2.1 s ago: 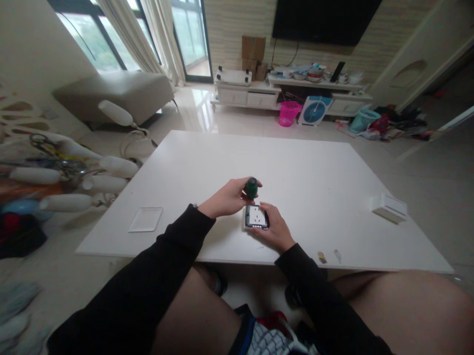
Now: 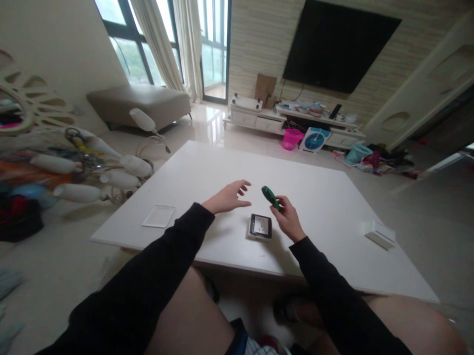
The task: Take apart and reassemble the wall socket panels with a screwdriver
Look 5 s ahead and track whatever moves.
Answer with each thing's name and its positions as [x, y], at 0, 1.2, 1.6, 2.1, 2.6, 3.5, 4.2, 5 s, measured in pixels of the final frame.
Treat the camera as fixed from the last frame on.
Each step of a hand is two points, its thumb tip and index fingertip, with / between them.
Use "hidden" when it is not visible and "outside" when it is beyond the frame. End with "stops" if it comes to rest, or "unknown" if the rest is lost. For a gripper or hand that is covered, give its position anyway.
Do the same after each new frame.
green-handled screwdriver: [276, 202] [304, 210] stops
white socket cover frame: [159, 216] [236, 192] [259, 201] [270, 204] [267, 207] [275, 203] [278, 212] [264, 225]
left hand: [249, 203]/[249, 186] [235, 181]/[242, 185] [258, 193]/[266, 191] [264, 204]/[264, 200] [267, 205]/[266, 203] [269, 204]/[270, 198] [273, 215]/[268, 212] [256, 238]/[261, 221]
right hand: [272, 207]/[273, 200] [300, 211]/[300, 207] [274, 208]/[277, 195] [266, 217]/[271, 194] [275, 212]/[280, 198] [287, 212]/[291, 200] [277, 227]/[285, 205] [263, 240]/[262, 218]

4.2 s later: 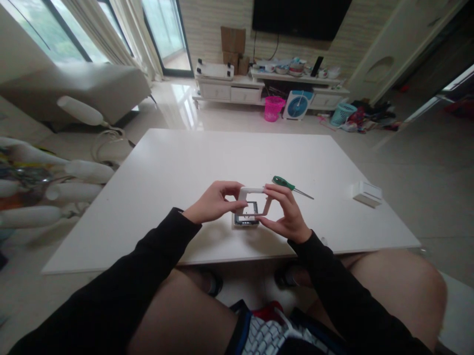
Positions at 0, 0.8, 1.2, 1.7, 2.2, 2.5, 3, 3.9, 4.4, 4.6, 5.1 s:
white wall socket box: [245, 215] [247, 215] [247, 215] [247, 214] [247, 215] [247, 215] [248, 215] [256, 218] [259, 218] stops
white socket cover frame: [253, 202] [247, 213] [247, 213] [247, 212] [247, 213] [247, 213] [248, 213] [256, 217] [259, 216] stops
left hand: [250, 205]/[245, 201] [241, 228]/[245, 208] [239, 228]/[243, 208] [239, 228]/[242, 208] [240, 229]/[243, 209] [239, 230]/[243, 209] [240, 228]/[244, 210] [257, 204]/[256, 205] [258, 203]/[257, 206] stops
right hand: [259, 215]/[262, 190] [249, 228]/[245, 205] [251, 225]/[248, 204] [253, 224]/[248, 201] [252, 228]/[247, 203] [252, 227]/[247, 203] [252, 225]/[249, 200] [266, 204]/[262, 206] [267, 203]/[265, 207] [267, 203]/[266, 208] [277, 200]/[266, 205]

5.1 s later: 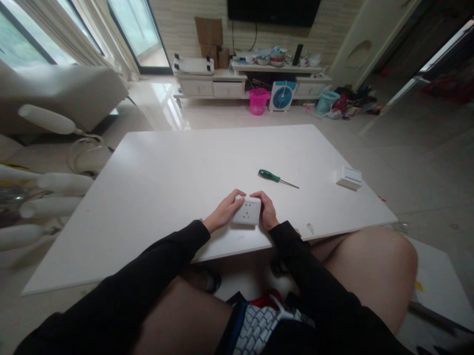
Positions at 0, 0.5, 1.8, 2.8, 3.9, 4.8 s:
white wall socket box: [247, 212] [247, 211] [247, 211] [257, 212] [351, 192] [330, 178]
white socket cover frame: [247, 210] [247, 210] [247, 210] [259, 211] [355, 190] [333, 175]
left hand: [244, 198]/[245, 199] [241, 193]/[245, 199] [244, 195]/[244, 201] [246, 195]/[247, 199] [241, 211]/[240, 204] [242, 219]/[240, 222]
right hand: [261, 194]/[252, 200] [254, 197]/[251, 199] [255, 197]/[250, 200] [260, 226]/[258, 192] [348, 191]/[356, 178] [323, 173]/[324, 161]

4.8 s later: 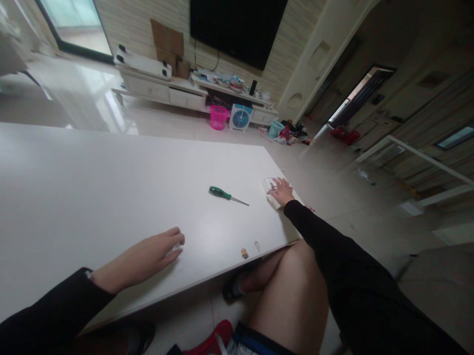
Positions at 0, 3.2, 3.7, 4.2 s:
left hand: [182, 249]/[180, 252] [216, 324]/[227, 332] unknown
right hand: [270, 191]/[271, 180] [205, 322]/[217, 325] [199, 336]/[214, 324] [206, 307]/[216, 303]

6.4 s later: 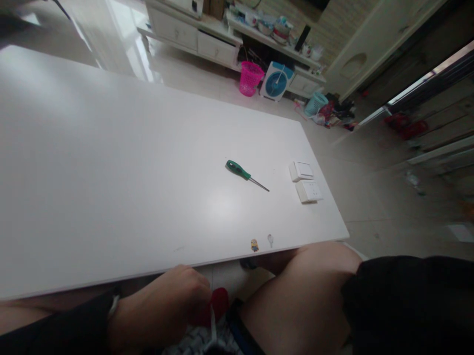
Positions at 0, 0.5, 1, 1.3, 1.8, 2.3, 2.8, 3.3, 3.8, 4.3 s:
white wall socket box: [309, 191] [309, 191] [309, 191] [309, 191] [309, 192] [308, 191] [237, 197] [201, 228] [197, 223] [197, 214]
white socket cover frame: [312, 190] [312, 190] [312, 190] [312, 190] [312, 190] [312, 188] [241, 196] [203, 227] [209, 223] [188, 253]

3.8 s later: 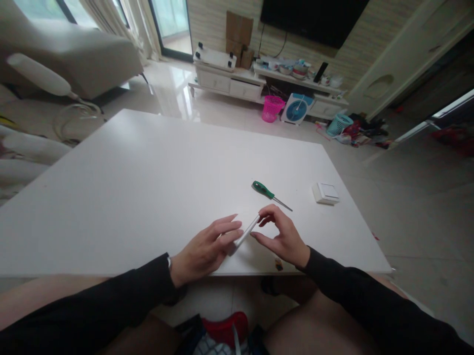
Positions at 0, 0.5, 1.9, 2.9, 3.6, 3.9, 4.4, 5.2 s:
green-handled screwdriver: [270, 195] [270, 195] [271, 194] [261, 205] [261, 208] [260, 209] [260, 208] [259, 215]
white socket cover frame: [246, 233] [229, 256] [267, 233] stops
left hand: [221, 244]/[243, 233] [228, 245]/[240, 226] [217, 242]/[223, 219] [229, 243]/[240, 224] stops
right hand: [253, 234]/[257, 220] [247, 244]/[249, 245] [269, 197]/[270, 193] [255, 213]/[256, 207] [255, 215]/[256, 209] [254, 217]/[255, 212] [254, 216]/[255, 211] [248, 223]/[257, 221]

